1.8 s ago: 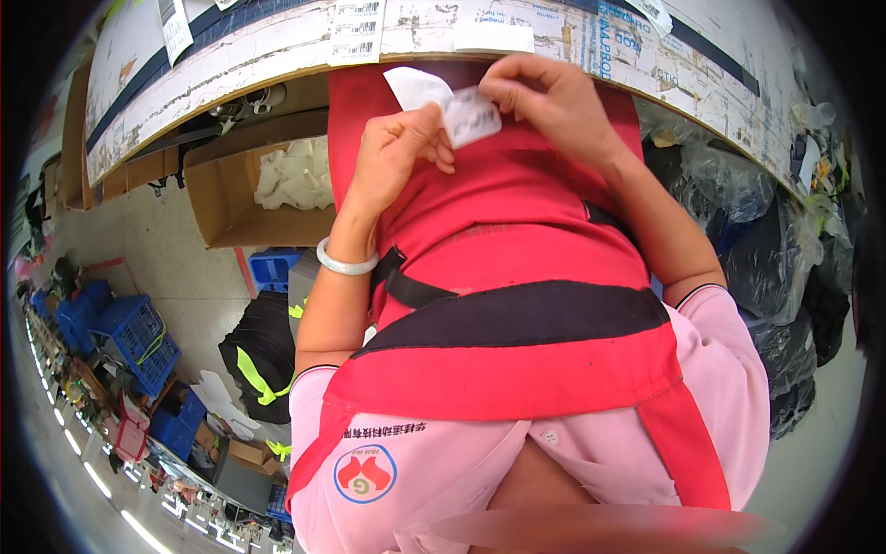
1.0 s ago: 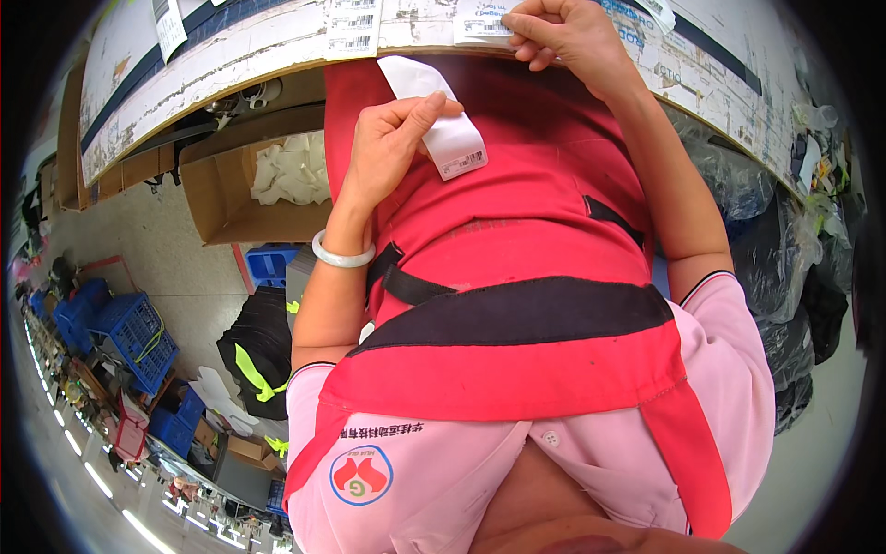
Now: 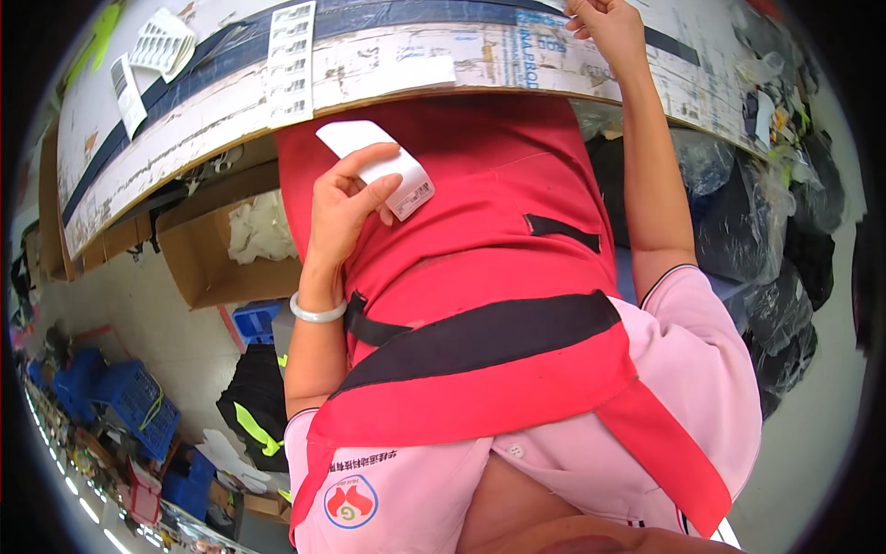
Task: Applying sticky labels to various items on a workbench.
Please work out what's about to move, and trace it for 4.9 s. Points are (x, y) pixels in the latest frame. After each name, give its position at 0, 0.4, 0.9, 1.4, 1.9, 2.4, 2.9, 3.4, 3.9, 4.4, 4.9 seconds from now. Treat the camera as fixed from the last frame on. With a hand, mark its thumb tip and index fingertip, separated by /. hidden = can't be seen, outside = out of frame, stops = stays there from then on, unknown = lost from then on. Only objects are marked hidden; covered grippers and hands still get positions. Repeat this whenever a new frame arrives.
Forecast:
white label backing strip: (379, 162) (391, 164) (370, 148) (376, 162) (377, 160) (378, 161) (378, 161) (380, 161) (352, 173) hidden hidden
barcode label strip: (291, 65) (291, 65) (291, 65) (291, 65) (291, 65) (291, 65) (291, 65) (291, 65) (291, 65) (291, 65) (269, 90)
barcode sticker: (413, 199) (424, 192) (389, 163) (417, 72) (407, 69) (405, 71) (421, 65) (437, 59) outside hidden hidden
left hand: (391, 173)/(397, 154) (400, 170)/(406, 155) (403, 171)/(407, 164) (368, 147)/(399, 160) (376, 149)/(400, 159) (378, 150)/(402, 160) (379, 150)/(401, 159) (378, 153)/(398, 160) (351, 170)/(360, 155) (255, 230)/(248, 233) (269, 201)/(270, 192)
right hand: outside/(563, 1) (528, 32)/(528, 30) (416, 156)/(419, 157) (443, 57)/(442, 62) (429, 53)/(436, 61) (427, 55)/(434, 63) unknown

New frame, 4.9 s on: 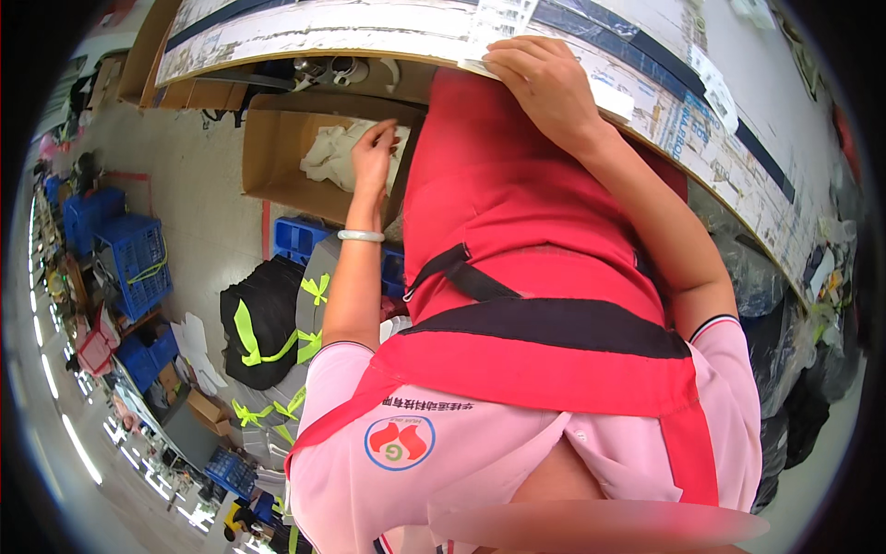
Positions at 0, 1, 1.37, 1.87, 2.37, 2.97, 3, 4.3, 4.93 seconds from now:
barcode label strip: (496, 33) (513, 176) (532, 174) (544, 167) (550, 159) (547, 158) (548, 158) (551, 166) (560, 161)
barcode sticker: hidden (523, 128) (541, 136) (559, 127) (605, 89) (598, 92) (598, 92) (605, 92) (723, 107)
barcode sticker: hidden (492, 213) (505, 208) (512, 202) (527, 185) (523, 185) (524, 185) (526, 192) (530, 189)
barcode sticker: hidden (484, 230) (495, 223) (501, 218) (516, 204) (514, 202) (514, 202) (515, 209) (521, 206)
left hand: (391, 128)/(393, 121) (533, 133)/(538, 136) (552, 140)/(553, 126) (569, 140)/(563, 136) (552, 132)/(558, 129) (544, 127)/(551, 124) (544, 128)/(551, 125) (548, 133)/(554, 136) (547, 126)/(556, 127)
right hand: (500, 69)/(494, 62) (562, 135)/(551, 134) (557, 151)/(543, 155) (589, 133)/(576, 138) (627, 90)/(621, 92) (619, 90)/(617, 98) (618, 89)/(616, 98) (629, 90)/(625, 100) (719, 110)/(731, 118)

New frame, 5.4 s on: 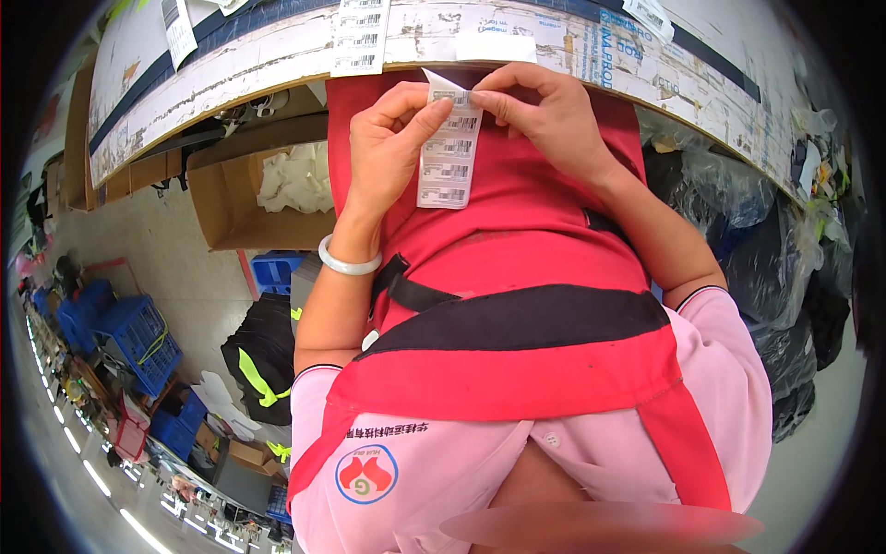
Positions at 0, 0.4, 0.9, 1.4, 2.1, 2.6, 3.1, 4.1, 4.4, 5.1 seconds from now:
barcode label strip: (448, 143) (463, 148) (476, 146) (476, 148) (478, 149) (472, 151) (480, 145) (483, 151) (467, 145) (466, 142)
barcode sticker: (455, 100) (456, 113) (489, 41) (487, 43) (483, 46) (545, 20) (642, 18) hidden hidden hidden
barcode sticker: (455, 123) (463, 142) (466, 123) (466, 124) (470, 129) (462, 131) (471, 125) (474, 118) (499, 38) (486, 44)
barcode sticker: (448, 147) (467, 167) (479, 149) (478, 149) (483, 154) (474, 155) (484, 153) (480, 137) (462, 137) (462, 136)
barcode sticker: (446, 170) (471, 186) (490, 173) (489, 173) (493, 180) (486, 181) (494, 178) (488, 162) (475, 157) (474, 157)
barcode sticker: (443, 195) (472, 201) (501, 195) (500, 196) (501, 200) (497, 202) (504, 200) (498, 185) (486, 174) (484, 174)
left hand: (445, 104)/(452, 100) (419, 83)/(444, 96) (429, 85)/(447, 108) (433, 86)/(449, 109) (435, 89)/(453, 109) (429, 94)/(446, 107) (429, 89)/(446, 110) (465, 117)/(472, 114) (431, 86)/(458, 106) (431, 85)/(456, 101)
right hand: (480, 102)/(478, 99) (484, 102)/(481, 96) (516, 30)/(516, 39) unknown

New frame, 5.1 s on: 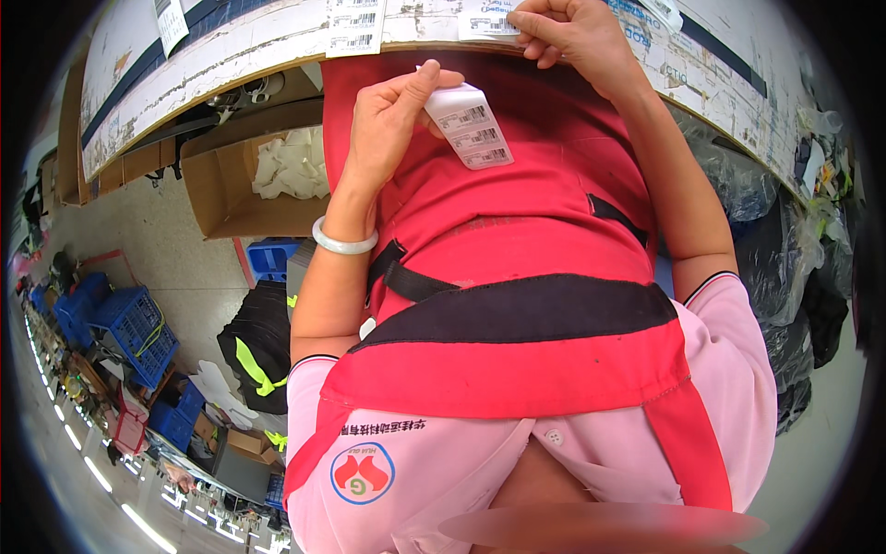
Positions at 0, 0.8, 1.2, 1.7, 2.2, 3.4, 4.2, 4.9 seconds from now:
barcode label strip: (468, 125) (458, 116) (461, 112) (453, 111) (455, 105) hidden (450, 134) (450, 101)
barcode sticker: (490, 25) outside (654, 8) hidden hidden hidden hidden hidden
barcode sticker: (464, 118) (458, 122) (464, 116) (445, 100) (485, 44) (489, 23) outside hidden
barcode sticker: (476, 140) (469, 144) (478, 137) (463, 125) hidden hidden (458, 157) (462, 104)
barcode sticker: (486, 158) (481, 162) (492, 157) (471, 148) hidden hidden (466, 183) (466, 138)
left hand: (431, 65)/(458, 82) (429, 99)/(443, 87) (439, 101)/(455, 86) (455, 109)/(458, 91) (433, 82)/(465, 103) unknown
right hand: (518, 15)/(519, 23) outside/(617, 6) (655, 11)/(668, 14) (481, 102)/(478, 101) (509, 36)/(506, 40) (518, 10)/(520, 22) outside/(646, 4) (484, 117)/(484, 125)

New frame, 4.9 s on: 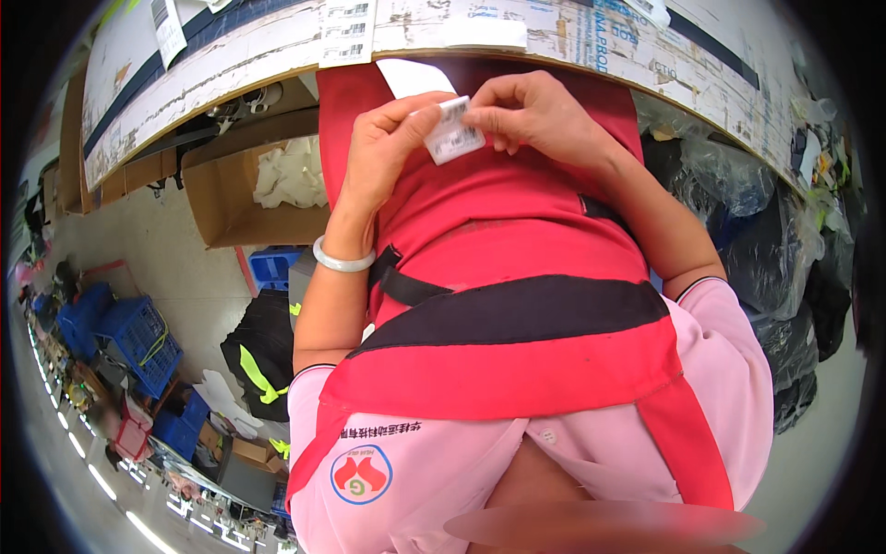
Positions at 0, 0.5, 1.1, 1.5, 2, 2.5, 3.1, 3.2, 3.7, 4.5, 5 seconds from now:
barcode label strip: (438, 108) (436, 105) (436, 127) (437, 130) (438, 130) (440, 131) (423, 100) (425, 101) (428, 114) stops
barcode sticker: (450, 111) (462, 89) (472, 30) (469, 31) (489, 23) (624, 3) hidden hidden hidden hidden hidden
barcode sticker: (455, 144) (473, 122) (455, 171) (454, 173) (456, 174) (464, 162) (446, 116) (443, 117) (485, 31) (473, 29) (469, 31)
left hand: (441, 111)/(448, 95) (427, 112)/(452, 124) (420, 96)/(448, 115) (427, 101)/(451, 117) (420, 101)/(449, 116) (449, 136)/(453, 114) (448, 126)/(455, 116) (449, 126)/(455, 118) (422, 98)/(447, 114) unknown
right hand: (471, 123)/(472, 130) (484, 75)/(480, 74) (499, 19)/(502, 26) (497, 21)/(499, 27) (528, 10)/(526, 22) (647, 8)/(668, 14) (473, 116)/(474, 121) (475, 110)/(474, 112) (511, 25)/(513, 29) (497, 18)/(501, 25) (495, 20)/(499, 26)

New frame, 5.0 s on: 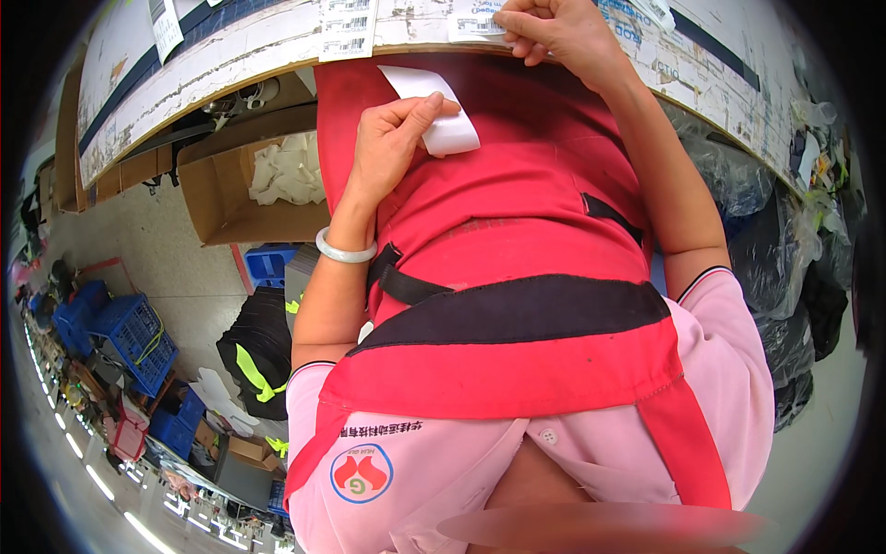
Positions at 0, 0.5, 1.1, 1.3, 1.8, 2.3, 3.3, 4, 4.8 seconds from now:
barcode label strip: (436, 111) (439, 108) (391, 123) (308, 145) (257, 211) hidden hidden hidden hidden
barcode label strip: (346, 28) (346, 28) (346, 28) (346, 28) (346, 28) (323, 8) (399, 138) (415, 127) (435, 116)
barcode sticker: (476, 25) (487, 22) (637, 2) outside hidden hidden hidden hidden hidden
barcode sticker: hidden hidden hidden hidden hidden hidden (411, 86) (429, 86) (494, 24)
left hand: (436, 98)/(454, 111) (441, 100)/(457, 110) (380, 121)/(392, 108) (291, 153)/(298, 138) (285, 193)/(264, 196) (298, 127)/(318, 118) (421, 92)/(429, 92) (441, 94)/(439, 88) (429, 82)/(438, 80)
right hand: (503, 15)/(507, 21) (519, 8)/(519, 23) (650, 7)/(666, 12) outside (365, 53)/(354, 24) (368, 48)/(368, 40) (452, 88)/(445, 90) (467, 77)/(455, 88) (518, 13)/(513, 18)

